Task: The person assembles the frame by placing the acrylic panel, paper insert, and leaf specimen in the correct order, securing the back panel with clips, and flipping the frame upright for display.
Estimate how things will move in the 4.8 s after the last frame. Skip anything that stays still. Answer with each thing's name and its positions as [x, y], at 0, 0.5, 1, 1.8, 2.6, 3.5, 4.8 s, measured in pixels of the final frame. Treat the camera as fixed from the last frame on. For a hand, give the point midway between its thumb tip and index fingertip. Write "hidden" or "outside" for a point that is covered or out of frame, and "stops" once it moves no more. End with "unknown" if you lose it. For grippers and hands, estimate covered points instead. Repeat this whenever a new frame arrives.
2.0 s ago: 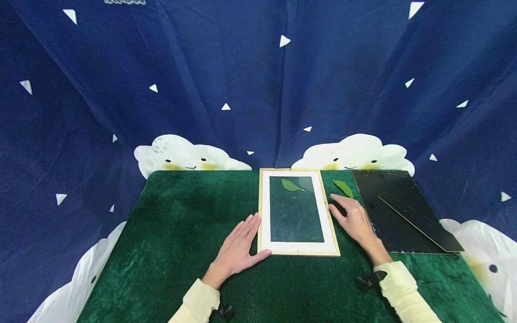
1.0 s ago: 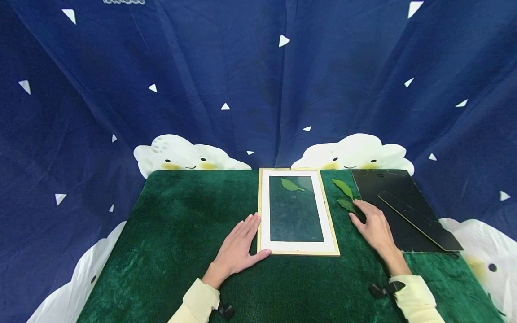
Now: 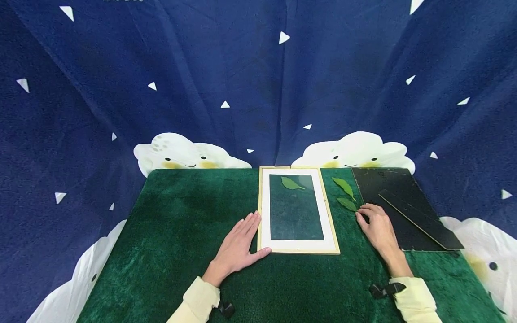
small rounded green leaf: [347, 204] [345, 205] [346, 205] [345, 202] [341, 204] [334, 206] [328, 204]
right hand: [360, 213] [360, 213] [361, 213] [359, 210] [355, 210] [348, 211] [344, 210]

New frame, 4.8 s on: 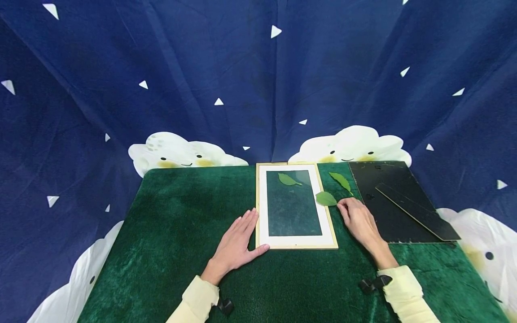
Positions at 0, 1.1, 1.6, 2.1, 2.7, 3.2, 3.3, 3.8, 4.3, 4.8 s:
small rounded green leaf: [326, 199] [304, 196] [293, 198] [289, 196] [290, 194] [288, 197] stops
right hand: [342, 205] [320, 200] [307, 202] [302, 201] [302, 201] [301, 201] [301, 201] [300, 201] [316, 192] [346, 190]

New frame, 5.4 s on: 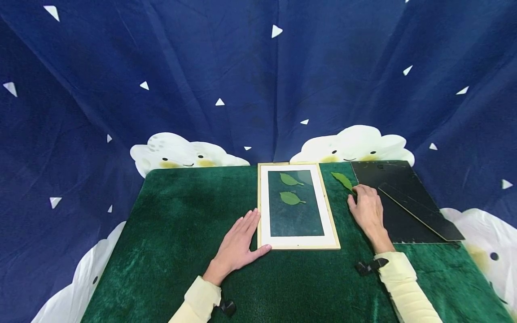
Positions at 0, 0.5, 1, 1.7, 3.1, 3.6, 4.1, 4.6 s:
long pointed green leaf: [343, 181] [343, 181] [341, 181] [341, 182] [334, 190] [334, 185] [332, 184] [325, 189]
right hand: [355, 192] [357, 192] [354, 194] [356, 195] [353, 195] [351, 196] [349, 195] [342, 200]

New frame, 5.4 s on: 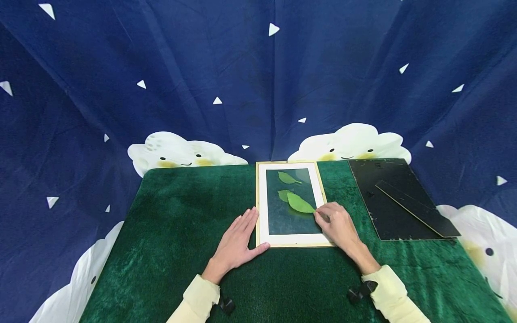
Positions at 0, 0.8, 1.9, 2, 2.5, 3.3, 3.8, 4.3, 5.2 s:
long pointed green leaf: [300, 204] [289, 213] stops
black frame back panel with stand: [398, 197] [398, 197] [398, 197] [398, 197] [398, 197] [398, 199] [395, 200] [394, 201] [359, 199]
right hand: [317, 214] [307, 219] [345, 195] [349, 195] [382, 192] [420, 204] [428, 206] [433, 211] [389, 200]

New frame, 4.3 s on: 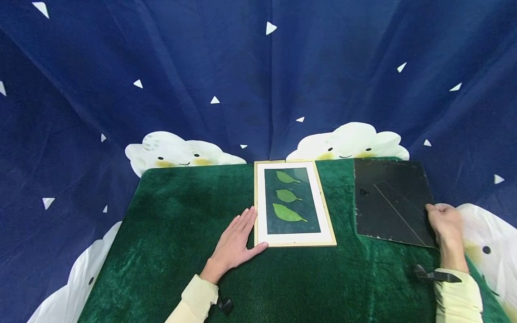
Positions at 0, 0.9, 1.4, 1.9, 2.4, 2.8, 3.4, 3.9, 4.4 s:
black frame back panel with stand: [393, 200] [357, 198] [333, 199] [309, 200] [297, 198] [295, 198] [293, 197] stops
right hand: [431, 210] [387, 199] [363, 198] [340, 200] [328, 199] [326, 198] [322, 198] stops

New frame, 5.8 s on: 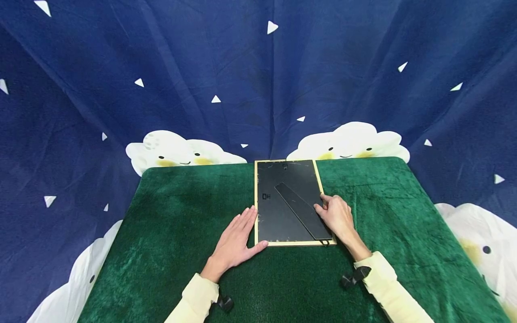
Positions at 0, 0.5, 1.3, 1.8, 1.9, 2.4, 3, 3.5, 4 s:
right hand: [320, 199] [319, 201] [313, 206] [307, 212] [307, 213] [303, 219] [300, 224] stops

